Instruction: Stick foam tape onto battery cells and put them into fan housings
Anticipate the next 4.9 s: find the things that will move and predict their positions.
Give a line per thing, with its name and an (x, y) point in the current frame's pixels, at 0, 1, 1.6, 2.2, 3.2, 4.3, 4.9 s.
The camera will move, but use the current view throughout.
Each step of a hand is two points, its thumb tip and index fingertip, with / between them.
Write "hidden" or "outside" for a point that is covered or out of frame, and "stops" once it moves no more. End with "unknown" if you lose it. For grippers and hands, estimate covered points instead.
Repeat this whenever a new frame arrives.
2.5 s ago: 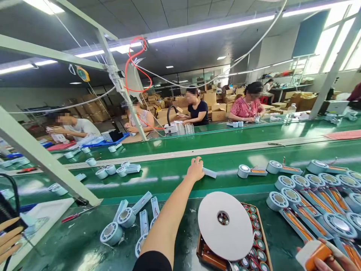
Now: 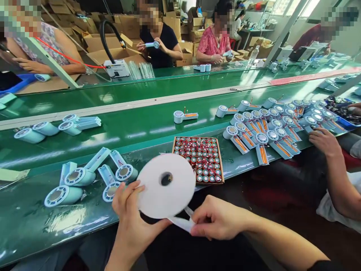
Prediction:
white foam tape roll: (166, 184) (147, 209) (153, 193) (159, 187) (168, 176) (183, 161) (183, 161)
orange battery cell: hidden hidden hidden (217, 166) (224, 167) (268, 142) (204, 108)
light blue fan housing: (123, 169) (123, 169) (123, 169) (123, 169) (123, 169) (127, 146) (178, 125)
left hand: (168, 211)/(149, 185) (157, 213)/(142, 202) (154, 216)/(148, 197) (159, 209)/(165, 191) (176, 202)/(180, 181) (148, 153)/(138, 150) (173, 129)/(175, 129)
right hand: (191, 240)/(200, 241) (174, 190)/(179, 188) (174, 177)/(177, 178) (207, 166)/(205, 154) (211, 171)/(209, 159) (260, 150)/(269, 140) (200, 122)/(199, 110)

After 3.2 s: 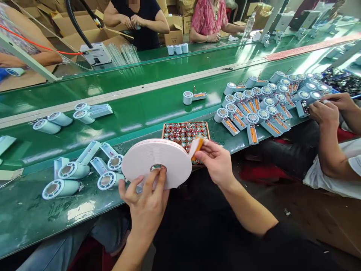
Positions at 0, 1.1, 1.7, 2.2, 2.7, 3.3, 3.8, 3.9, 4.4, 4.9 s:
white foam tape roll: (157, 164) (170, 148) (170, 148) (170, 148) (170, 148) (171, 146) (121, 174) (108, 181) (137, 179) hidden
orange battery cell: (197, 149) (250, 126) (180, 90) (169, 105) (177, 99) (189, 89) stops
orange battery cell: hidden hidden hidden hidden hidden hidden (170, 157) (170, 157) (168, 148) (195, 147)
light blue fan housing: (113, 158) (113, 138) (166, 113) (170, 112) (169, 111) (170, 106) stops
left hand: (165, 186)/(167, 168) (137, 144)/(126, 141) (161, 117)/(164, 118) (165, 109)/(165, 110) (170, 107)/(167, 106) (168, 174)/(173, 148) unknown
right hand: (193, 155)/(193, 144) (244, 131)/(254, 120) (183, 107)/(181, 93) (171, 111)/(168, 108) (172, 118)/(172, 114) (218, 142)/(214, 141) (182, 226)/(191, 222) (180, 205)/(184, 198) (167, 158)/(171, 155) (187, 151)/(186, 147)

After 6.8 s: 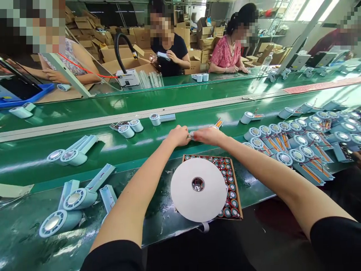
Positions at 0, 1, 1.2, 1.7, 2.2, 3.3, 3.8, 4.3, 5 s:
white foam tape roll: (199, 188) (199, 188) (201, 184) (170, 199) (137, 221) (182, 193) (197, 186) (195, 192) (195, 192)
orange battery cell: hidden (199, 129) (231, 123) stops
orange battery cell: hidden hidden hidden hidden hidden (271, 234) (346, 169) (294, 168) (211, 130)
light blue fan housing: (190, 136) (196, 130) (224, 125) stops
light blue fan housing: (160, 119) (160, 119) (160, 119) (160, 119) (160, 119) (160, 119) (160, 119) (193, 108) (194, 135)
left hand: (192, 140)/(189, 136) (197, 128)/(195, 123) (207, 199)/(211, 169) (169, 233)/(170, 205) (162, 250)/(142, 223) (179, 230)/(196, 210) (207, 225)/(203, 187) (191, 114)/(193, 111) (192, 138)/(190, 135)
right hand: (196, 138)/(194, 135) (203, 129)/(199, 127) (239, 160)/(232, 153) (215, 264)/(206, 241) (203, 195)/(212, 185) (232, 205)/(229, 181) (333, 162)/(337, 158) (293, 170)/(290, 163) (205, 132)/(205, 129)

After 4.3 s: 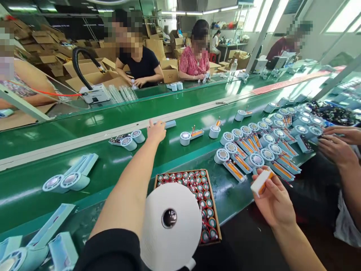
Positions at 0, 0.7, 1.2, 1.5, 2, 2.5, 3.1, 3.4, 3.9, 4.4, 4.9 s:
white foam tape roll: (170, 224) (170, 224) (170, 224) (170, 224) (170, 225) (154, 254) outside outside outside outside (182, 200)
orange battery cell: (263, 181) (177, 154) (167, 154) (169, 157) (183, 162) stops
orange battery cell: hidden hidden hidden hidden hidden hidden (164, 243) (168, 235) outside (240, 247) (268, 215)
light blue fan housing: (166, 125) (170, 154) (168, 155) (170, 156) (175, 169) stops
left hand: (167, 130)/(169, 127) (170, 156)/(169, 152) (173, 150)/(170, 146) (175, 146)/(171, 142) (163, 270)/(172, 234) unknown
right hand: (266, 179)/(264, 171) (178, 152)/(178, 147) (173, 154)/(174, 153) (169, 151)/(171, 144) (229, 234)/(222, 221) outside (171, 237)/(176, 230) (171, 235)/(169, 223) outside (246, 220)/(240, 200) (263, 207)/(266, 189)

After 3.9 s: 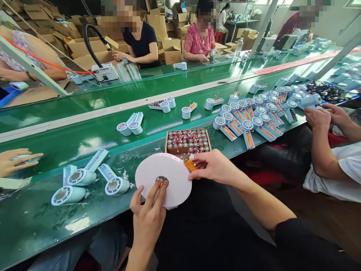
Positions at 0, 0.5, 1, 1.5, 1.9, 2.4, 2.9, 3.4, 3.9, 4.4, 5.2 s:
white foam tape roll: (163, 180) (183, 180) (183, 145) (183, 145) (183, 145) (183, 145) (166, 142) (147, 179) (155, 182) (156, 185) (161, 186)
orange battery cell: (190, 166) (218, 141) (235, 137) (205, 97) (172, 111) (174, 114) (180, 119) stops
light blue fan housing: (136, 125) (136, 125) (136, 125) (169, 117) (170, 116) (173, 115) (175, 118) stops
left hand: (154, 202)/(165, 182) (192, 197)/(189, 179) (161, 124)/(154, 119) (168, 126)/(167, 124) (167, 118)/(168, 119) (170, 113)/(171, 114) (173, 167)/(167, 148) (161, 198)/(143, 184) (163, 203)/(150, 186) (163, 208)/(151, 189) (167, 209)/(156, 189)
right hand: (190, 179)/(190, 169) (223, 139)/(223, 135) (238, 142)/(244, 135) (213, 113)/(219, 103) (174, 118)/(172, 114) (177, 121)/(175, 120) (205, 136)/(202, 134) (188, 170)/(188, 169) (191, 172)/(189, 168) (176, 155)/(174, 148) (178, 162)/(175, 157)

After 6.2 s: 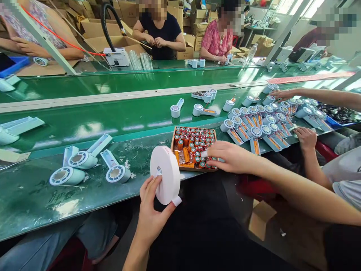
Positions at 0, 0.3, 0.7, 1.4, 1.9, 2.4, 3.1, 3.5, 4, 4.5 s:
white foam tape roll: (165, 175) (161, 173) (154, 175) (159, 173) (162, 164) (180, 152) (189, 136) stops
orange battery cell: hidden hidden (179, 157) (189, 142) (197, 159) (220, 144) (246, 149) (221, 133) (198, 117) hidden
light blue fan housing: (177, 109) (177, 109) (177, 109) (177, 109) (177, 109) (177, 109) (195, 96) (195, 115) (192, 119) (193, 118)
left hand: (172, 198)/(162, 178) (171, 196)/(158, 176) (164, 198)/(152, 180) (166, 195)/(158, 179) (167, 187)/(168, 170) (189, 176)/(190, 157) (206, 105)/(198, 103) (190, 117)/(186, 120) (193, 115)/(191, 115) (196, 114)/(193, 112)
right hand: (208, 164)/(203, 161) (180, 157)/(178, 158) (183, 151)/(183, 153) (190, 147)/(186, 143) (198, 164)/(194, 153) (222, 140)/(223, 136) (250, 149)/(251, 147) unknown

